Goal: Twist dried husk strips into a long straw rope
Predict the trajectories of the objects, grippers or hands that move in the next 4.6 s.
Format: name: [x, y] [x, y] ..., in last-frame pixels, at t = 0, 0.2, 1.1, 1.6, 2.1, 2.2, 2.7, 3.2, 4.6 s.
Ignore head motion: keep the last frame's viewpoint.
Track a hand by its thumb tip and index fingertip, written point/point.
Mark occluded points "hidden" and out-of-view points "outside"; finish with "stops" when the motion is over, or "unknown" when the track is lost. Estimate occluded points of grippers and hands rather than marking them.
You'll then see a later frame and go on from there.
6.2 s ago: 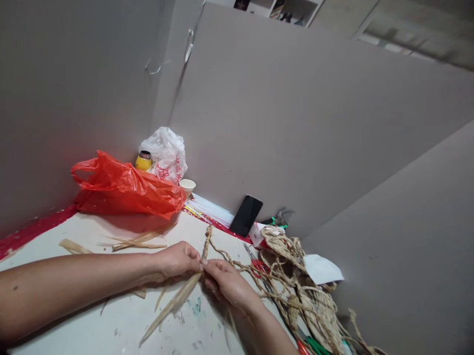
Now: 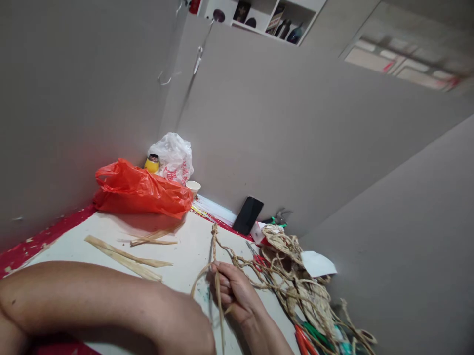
thin dried husk strip: [154, 242] [157, 246] [174, 273] [172, 274] [172, 278] [177, 280] [177, 281] [180, 282] hidden
left hand: outside [197, 255]/[198, 263] [211, 260]/[207, 258] [209, 263]/[207, 262] [220, 266]/[214, 268] [221, 264]/[213, 266] [218, 261]/[211, 270] [218, 268]/[209, 270] [216, 261]/[205, 263]
right hand: [214, 263]/[216, 272] [215, 262]/[216, 269] [216, 262]/[217, 267] [216, 259]/[214, 270] [215, 260]/[214, 272] [215, 260]/[215, 272] [214, 260]/[214, 271] [211, 268]/[213, 281] [218, 253]/[212, 260]

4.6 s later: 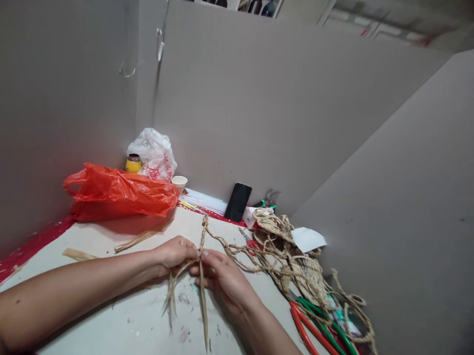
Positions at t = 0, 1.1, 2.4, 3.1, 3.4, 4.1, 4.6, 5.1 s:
left hand: [203, 255]/[193, 259] [196, 259]/[197, 269] [200, 260]/[200, 270] [202, 263]/[196, 269] [198, 260]/[194, 269] [203, 266]/[198, 272] [204, 261]/[199, 267] [207, 263]/[200, 270]
right hand: [203, 247]/[199, 254] [197, 255]/[200, 270] [201, 262]/[203, 271] [199, 266]/[202, 278] [204, 264]/[209, 278] unknown

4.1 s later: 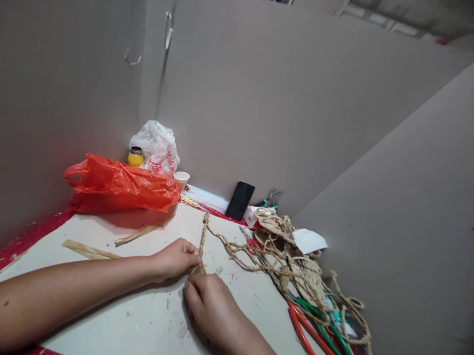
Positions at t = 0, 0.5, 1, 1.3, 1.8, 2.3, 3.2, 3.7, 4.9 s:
left hand: [203, 263]/[198, 269] [205, 259]/[199, 265] [208, 260]/[201, 268] [205, 262]/[199, 272] [204, 269]/[201, 275] [198, 252]/[195, 260] [203, 262]/[197, 272] [204, 263]/[196, 272] [208, 262]/[196, 269]

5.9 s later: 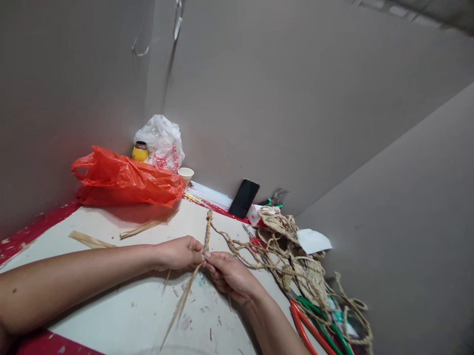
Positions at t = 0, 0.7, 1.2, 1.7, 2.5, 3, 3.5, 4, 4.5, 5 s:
long wide dried husk strip: [91, 242] [91, 242] [91, 242] [91, 242] [91, 242] [148, 283] [145, 270] [184, 292] [191, 298] [192, 297]
folded dried husk strip: [142, 228] [142, 228] [150, 225] [155, 219] [149, 218] stops
left hand: [214, 259]/[203, 266] [192, 254]/[187, 260] [167, 217]/[162, 219] [169, 209]/[165, 214] [154, 230]/[153, 236] [157, 261]/[154, 267] [173, 230]/[171, 229] [208, 250]/[201, 251] [209, 258]/[206, 267] [208, 254]/[204, 260]

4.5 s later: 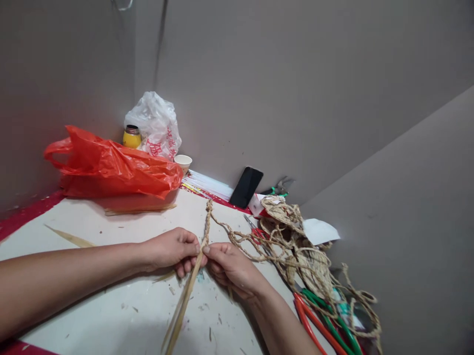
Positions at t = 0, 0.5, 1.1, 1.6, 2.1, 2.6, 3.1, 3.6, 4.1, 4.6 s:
long wide dried husk strip: [186, 299] [187, 299] [193, 299] [194, 295] [196, 294] [199, 297] [196, 299] [196, 297] [200, 297] [202, 296]
left hand: [206, 254]/[203, 264] [206, 250]/[201, 256] [203, 252]/[198, 253] [204, 248]/[197, 250] [200, 249]/[195, 252] [204, 254]/[196, 253] [206, 253]/[196, 253] [205, 251]/[196, 250] [205, 253]/[198, 254] [201, 255]/[197, 256]
right hand: [204, 245]/[204, 265] [205, 246]/[209, 263] [199, 247]/[205, 266] [200, 244]/[208, 263] [201, 244]/[214, 264] [198, 247]/[204, 267] [199, 247]/[209, 263] [200, 249]/[209, 258] [200, 251]/[205, 259] [197, 251]/[203, 263]

